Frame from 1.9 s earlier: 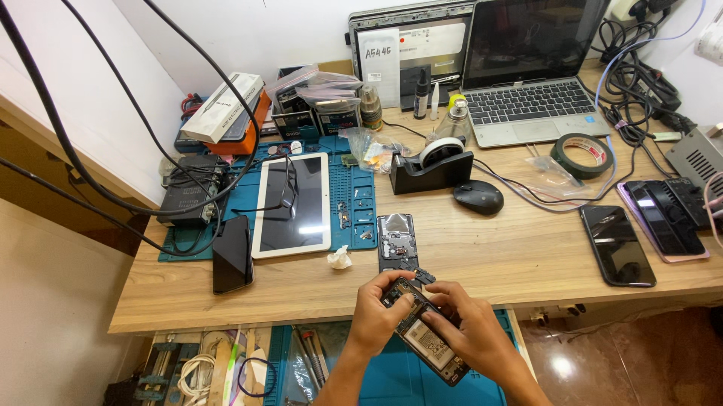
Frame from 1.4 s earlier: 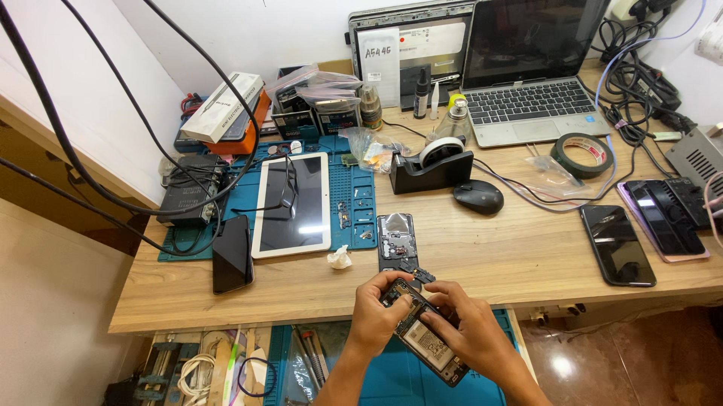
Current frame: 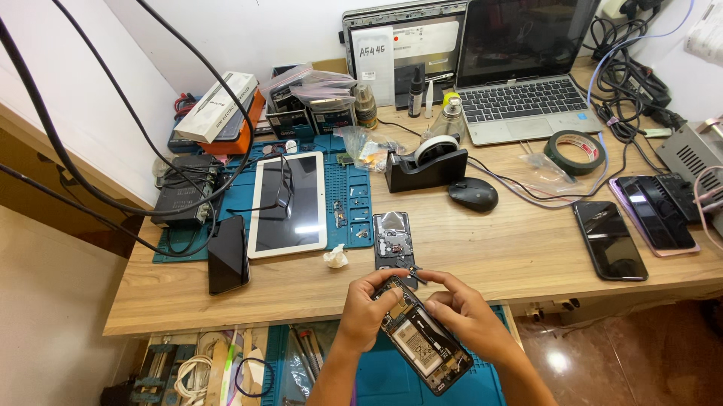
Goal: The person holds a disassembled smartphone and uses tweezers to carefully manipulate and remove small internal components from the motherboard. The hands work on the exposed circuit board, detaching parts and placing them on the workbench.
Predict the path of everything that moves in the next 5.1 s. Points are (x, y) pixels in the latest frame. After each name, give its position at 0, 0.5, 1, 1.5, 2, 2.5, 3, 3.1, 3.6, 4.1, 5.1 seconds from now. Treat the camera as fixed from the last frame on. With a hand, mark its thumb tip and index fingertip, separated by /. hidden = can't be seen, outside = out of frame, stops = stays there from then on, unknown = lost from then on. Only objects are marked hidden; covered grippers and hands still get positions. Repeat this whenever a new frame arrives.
disassembled smartphone with exposed battery: (420, 336) (423, 341) (410, 315) (410, 306) (413, 313) (411, 314) (412, 316) (412, 315) (414, 318) (403, 309) (391, 273)
left hand: (402, 288)/(410, 274) (406, 293)/(413, 277) (387, 272)/(382, 254) (414, 286)/(405, 264) (419, 292)/(413, 263) (412, 286)/(412, 265) (413, 286)/(414, 263) (414, 287)/(416, 267) (410, 283)/(411, 260) (376, 270)/(393, 281) (390, 280)/(379, 252)
right hand: (428, 301)/(415, 275) (422, 303)/(411, 276) (427, 297)/(417, 271) (432, 289)/(427, 294) (433, 288)/(434, 298) (430, 292)/(434, 302) (433, 289)/(435, 302) (432, 292)/(434, 301) (436, 288)/(438, 302) (423, 297)/(419, 296) (436, 284)/(418, 275)

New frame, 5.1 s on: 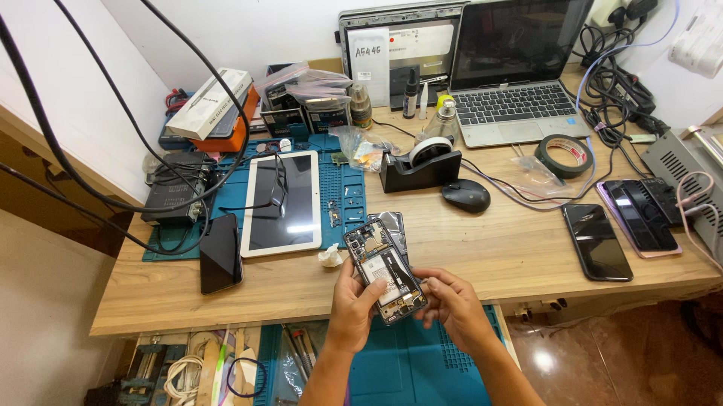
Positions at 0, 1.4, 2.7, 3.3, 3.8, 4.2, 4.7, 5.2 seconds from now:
disassembled smartphone with exposed battery: (385, 272) (373, 267) (336, 270) (337, 269) (339, 270) (341, 270) (363, 277) (385, 296)
small blue circuit board: hidden hidden (385, 287) (385, 287) (385, 287) (399, 280) (417, 271) (418, 267)
left hand: (384, 279)/(373, 251) (382, 280)/(355, 255) (302, 261)/(333, 243) (305, 261)/(331, 242) (308, 260)/(337, 242) (310, 260)/(341, 244) (344, 267)/(351, 250) (383, 279)/(380, 263)
right hand: (429, 282)/(412, 274) (411, 292)/(408, 269) (417, 274)/(419, 260) (416, 277)/(417, 267) (420, 271)/(421, 253) (386, 292)/(393, 278) (427, 269)/(422, 284) (429, 273)/(421, 271)

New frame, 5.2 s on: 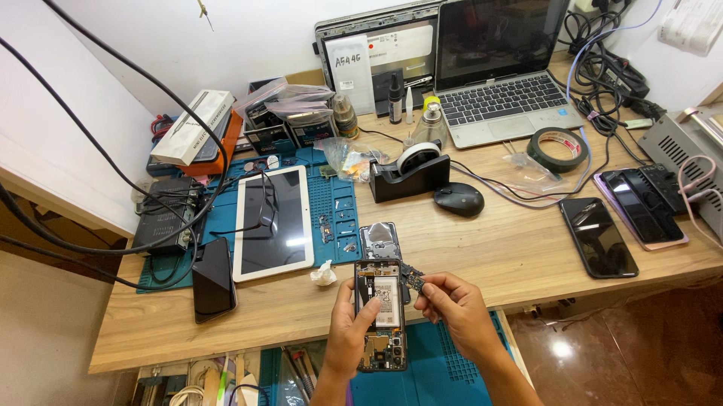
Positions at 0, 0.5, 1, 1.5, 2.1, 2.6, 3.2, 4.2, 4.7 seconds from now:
disassembled smartphone with exposed battery: (381, 316) (389, 328) (396, 330) (397, 331) (398, 334) (401, 335) (401, 336) (406, 342) (406, 343)
small blue circuit board: (415, 282) (422, 281) (420, 283) (419, 284) (432, 287) (421, 280) (419, 277) (413, 289) (410, 289)
left hand: (377, 299)/(374, 281) (389, 301)/(391, 284) (396, 304)/(396, 287) (398, 304)/(399, 286) (401, 307)/(401, 290) (404, 308)/(405, 292) (405, 309)/(405, 293) (412, 316)/(413, 302) (412, 316)/(413, 301)
right hand: (425, 288)/(417, 286) (432, 288)/(422, 262) (425, 292)/(420, 270) (428, 291)/(420, 277) (436, 293)/(437, 256) (432, 289)/(428, 276) (432, 286)/(433, 278) (422, 294)/(421, 291) (422, 291)/(421, 289)

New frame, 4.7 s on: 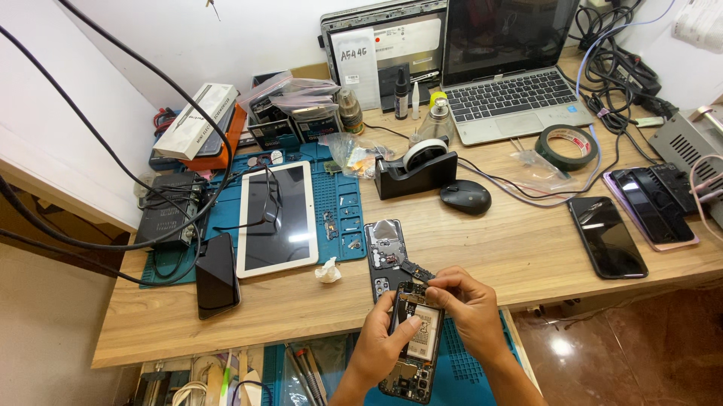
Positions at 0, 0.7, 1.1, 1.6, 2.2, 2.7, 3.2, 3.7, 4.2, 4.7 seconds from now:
left hand: (419, 316)/(420, 300) (418, 315)/(418, 299) (417, 315)/(419, 299) (401, 303)/(419, 297) stops

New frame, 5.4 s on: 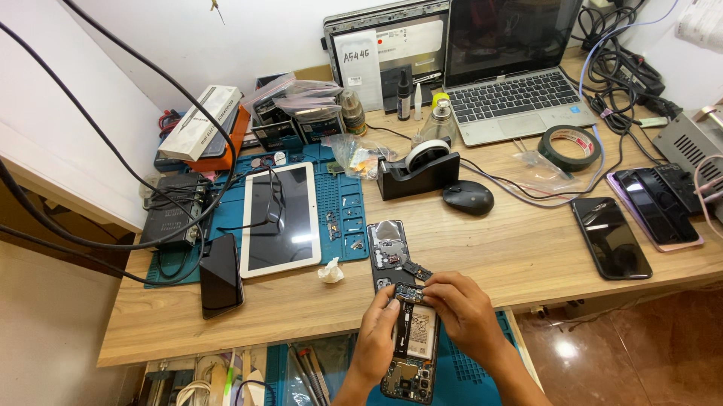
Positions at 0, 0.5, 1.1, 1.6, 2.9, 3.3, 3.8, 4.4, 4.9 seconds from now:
disassembled smartphone with exposed battery: (411, 344) (409, 345) (409, 346) (409, 346) (251, 354) outside (262, 388) (321, 356) (388, 335)
small blue circuit board: (409, 294) (407, 296) (407, 297) (406, 295) (228, 309) (208, 361) (239, 341) (305, 300) (373, 287)
metal tweezers: hidden hidden hidden hidden hidden hidden hidden (442, 364) (444, 292)
left hand: (396, 299)/(413, 290) (394, 294)/(405, 305) (398, 301)/(409, 300) (397, 298)/(407, 302) (215, 322)/(229, 321) (197, 376)/(207, 383) (226, 353)/(241, 358) (293, 309)/(308, 314) (364, 294)/(376, 299)
right hand: (430, 296)/(427, 292) (425, 300)/(424, 294) (426, 299)/(426, 294) (425, 303)/(427, 296) (348, 356)/(338, 352) (315, 382)/(319, 367) (329, 395)/(305, 352) (434, 375)/(434, 371) (430, 294)/(428, 291)

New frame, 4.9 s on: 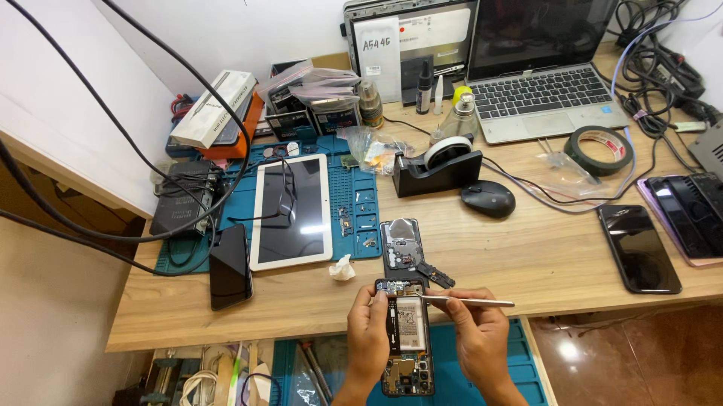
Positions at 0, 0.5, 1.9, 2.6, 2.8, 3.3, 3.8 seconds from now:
disassembled smartphone with exposed battery: (404, 337) (412, 333) (414, 336) (419, 342) stops
small blue circuit board: (392, 286) (401, 285) (404, 290) (412, 295) stops
metal tweezers: (467, 300) (469, 302) (503, 310) (444, 310) (445, 311) (446, 305) (456, 302)
left hand: (383, 293)/(394, 299) (391, 292)/(403, 295) (394, 295)/(406, 295) (403, 298)/(415, 302) (403, 299)/(415, 300) (404, 300)/(413, 287) (400, 297)/(412, 292)
right hand: (452, 300)/(450, 297) (453, 301)/(453, 295) (491, 301)/(480, 299) (428, 300)/(429, 294) (426, 302)/(429, 296) (428, 299)/(431, 300) (436, 301)/(437, 294)

